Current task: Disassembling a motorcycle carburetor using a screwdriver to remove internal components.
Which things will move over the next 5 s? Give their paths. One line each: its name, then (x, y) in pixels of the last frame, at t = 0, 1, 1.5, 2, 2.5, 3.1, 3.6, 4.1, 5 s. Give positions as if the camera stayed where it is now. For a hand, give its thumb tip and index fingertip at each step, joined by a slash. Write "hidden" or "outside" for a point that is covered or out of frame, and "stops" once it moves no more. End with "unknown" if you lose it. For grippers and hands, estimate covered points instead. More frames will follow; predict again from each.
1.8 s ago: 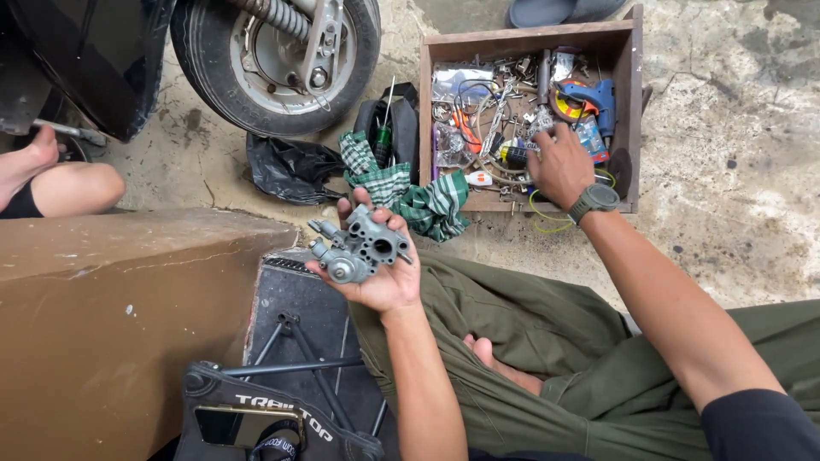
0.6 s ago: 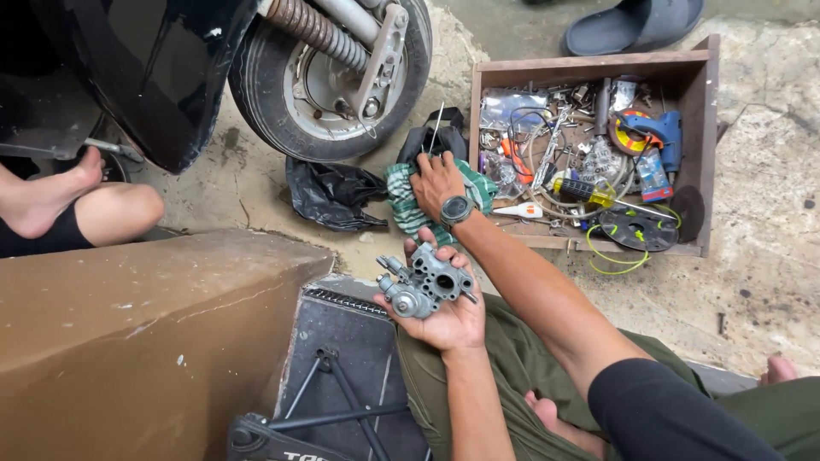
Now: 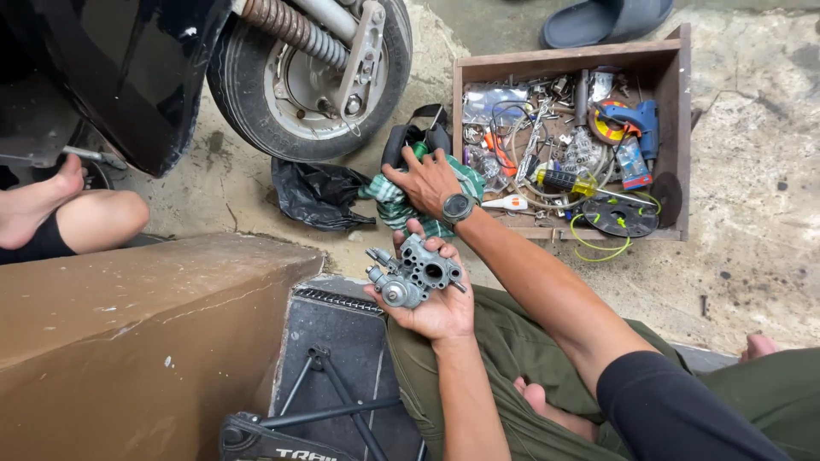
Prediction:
grey metal carburetor: (415, 271) (418, 267) (508, 280) (556, 290) (557, 290) (550, 283) (552, 282) (548, 281) (565, 283)
green and black screwdriver: (419, 150) (473, 141) (815, 433) outside outside outside outside outside (809, 454)
left hand: (368, 291)/(394, 235) (370, 278)/(398, 231) (480, 282)/(500, 228) (534, 282)/(543, 252) (527, 275)/(554, 247) (523, 268)/(547, 243) (527, 264)/(551, 248) (522, 259)/(549, 243) (524, 248)/(571, 244)
right hand: (417, 185)/(396, 166) (457, 158)/(456, 146) (729, 383)/(766, 331) (739, 441)/outside (703, 433)/(817, 426) (682, 433)/(795, 433) (675, 419)/(760, 392) (668, 409)/(724, 393) (766, 377)/outside

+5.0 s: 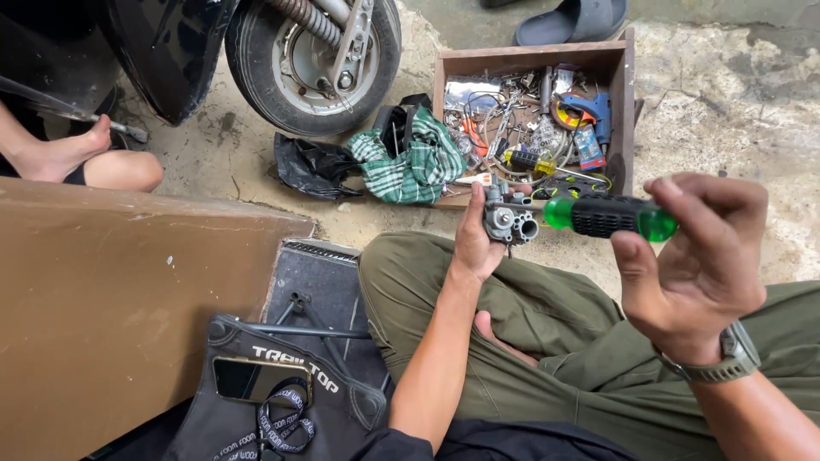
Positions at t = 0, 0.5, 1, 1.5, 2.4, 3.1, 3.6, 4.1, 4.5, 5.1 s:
green and black screwdriver: (589, 214) (584, 204) (592, 204) (591, 209) (581, 222) (586, 233) (583, 229) (583, 227) (586, 225) (597, 209)
left hand: (473, 185)/(514, 184) (488, 182)/(525, 185) (491, 184)/(523, 186) (492, 184)/(525, 186) (491, 183)/(527, 185) (490, 187)/(495, 189) (489, 185)/(494, 186) (483, 186)/(495, 170) (488, 187)/(511, 167) (481, 185)/(501, 161)
right hand: (621, 230)/(661, 183) (629, 228)/(660, 179) (629, 225)/(664, 179) (621, 230)/(646, 192) (591, 245)/(619, 223) (614, 268)/(652, 234) (588, 271)/(640, 233) (602, 262)/(644, 218) (595, 243)/(654, 213) (619, 232)/(688, 190)

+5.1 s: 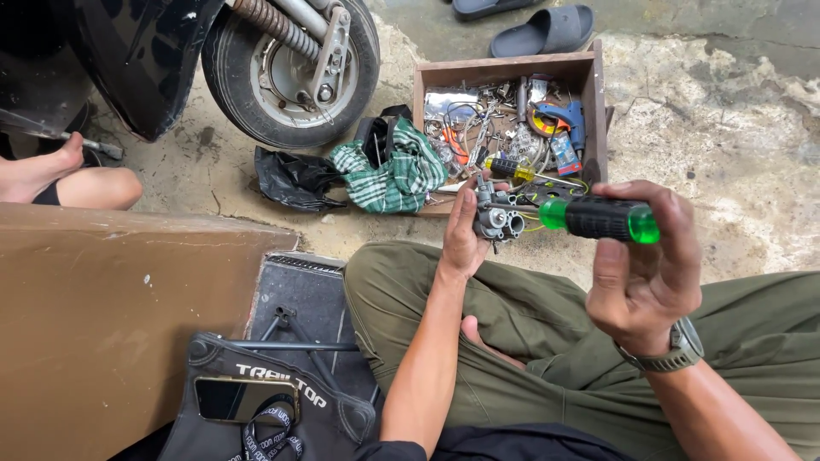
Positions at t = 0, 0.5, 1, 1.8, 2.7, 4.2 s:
grey metal carburetor: (497, 215) (497, 216) (483, 205) stops
green and black screwdriver: (582, 216) (603, 220) (556, 189) (538, 181) (543, 181) (544, 188)
left hand: (468, 194)/(487, 170) (471, 193)/(491, 171) (470, 192)/(470, 161) (484, 193)/(478, 161) stops
right hand: (604, 239)/(668, 197) (633, 235)/(677, 216) (521, 206)/(518, 194) (507, 203)/(506, 198) stops

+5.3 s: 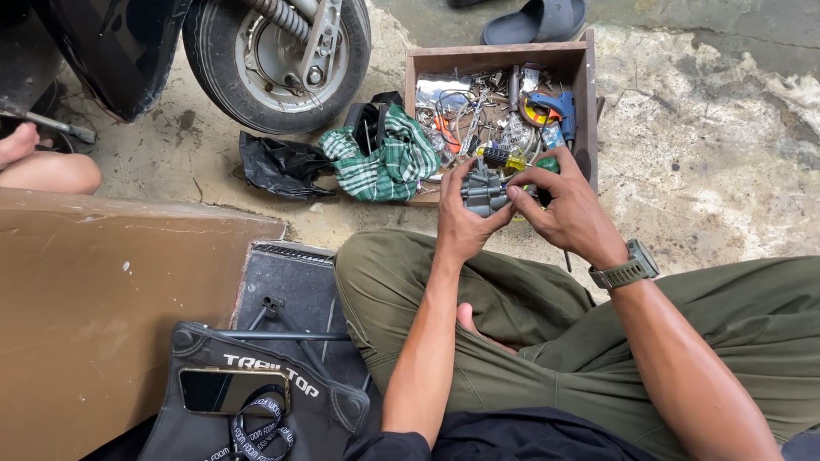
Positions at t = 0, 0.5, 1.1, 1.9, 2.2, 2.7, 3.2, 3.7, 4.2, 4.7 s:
grey metal carburetor: (483, 190) (487, 190) (481, 186) (425, 185) (425, 186) (432, 186) (434, 183) (436, 183) (436, 184) (454, 186)
green and black screwdriver: (547, 182) (546, 179) (550, 178) (578, 155) (584, 164) (540, 161) (518, 167) (516, 170) (518, 167) (534, 134)
small brass carburetor jet: (507, 184) (508, 182) (508, 182) (536, 166) (552, 169) hidden hidden hidden hidden hidden
left hand: (520, 208)/(476, 158) (521, 209)/(481, 157) (517, 201)/(469, 153) (429, 166)/(400, 156) (422, 166)/(399, 157) (429, 168)/(407, 158) (430, 167)/(409, 156) (435, 168)/(411, 156) (435, 167)/(411, 155) (424, 180)/(439, 151)
right hand: (513, 191)/(511, 188) (516, 194)/(514, 188) (517, 190)/(515, 180) (547, 170)/(546, 163) (560, 175)/(559, 170) (524, 178)/(523, 175) (511, 190)/(508, 189) (507, 192)/(504, 190) (509, 191)/(504, 189) (519, 152)/(511, 150)

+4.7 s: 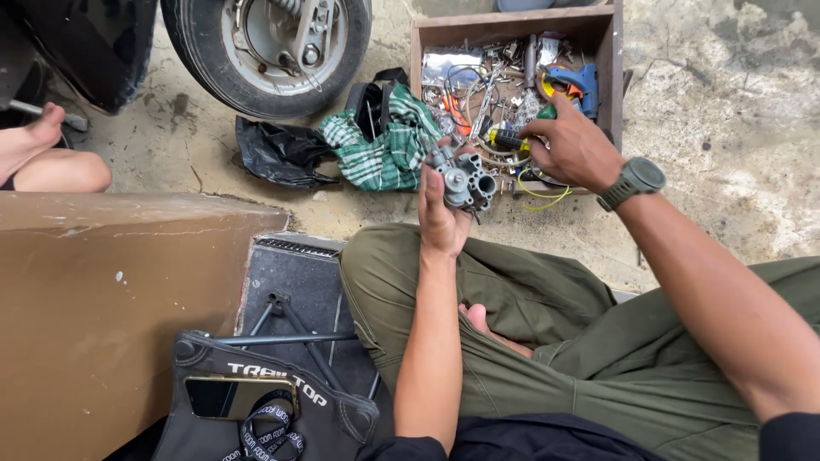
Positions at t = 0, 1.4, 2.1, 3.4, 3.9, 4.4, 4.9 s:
grey metal carburetor: (461, 179) (440, 184) (468, 202) (492, 228) stops
green and black screwdriver: (548, 118) (589, 103) (575, 138) stops
left hand: (429, 175)/(445, 141) (403, 179)/(427, 148) (420, 183)/(468, 168) (481, 204)/(501, 195) stops
right hand: (532, 138)/(523, 135) (597, 107)/(611, 83) (581, 155)/(583, 141) (510, 196)/(517, 190) (515, 190)/(518, 191) (517, 190)/(517, 192) (511, 195)/(514, 197)

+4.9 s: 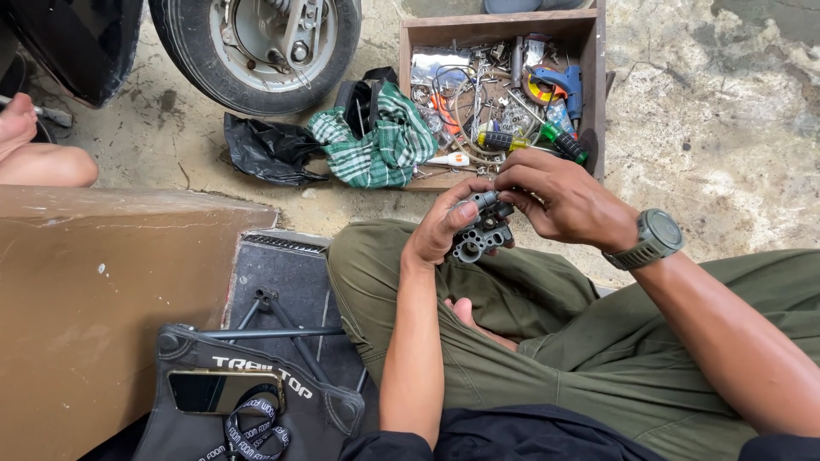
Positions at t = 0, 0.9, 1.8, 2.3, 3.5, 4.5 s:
left hand: (472, 202)/(493, 189) (490, 205)/(502, 196) (504, 220)/(505, 196) (499, 213)/(504, 192) (470, 176)/(503, 192) (484, 190)/(507, 199)
right hand: (501, 194)/(504, 196) (521, 203)/(530, 205) (522, 205)/(530, 205) (519, 202)/(527, 195) (519, 190)/(525, 190) (523, 201)/(525, 196)

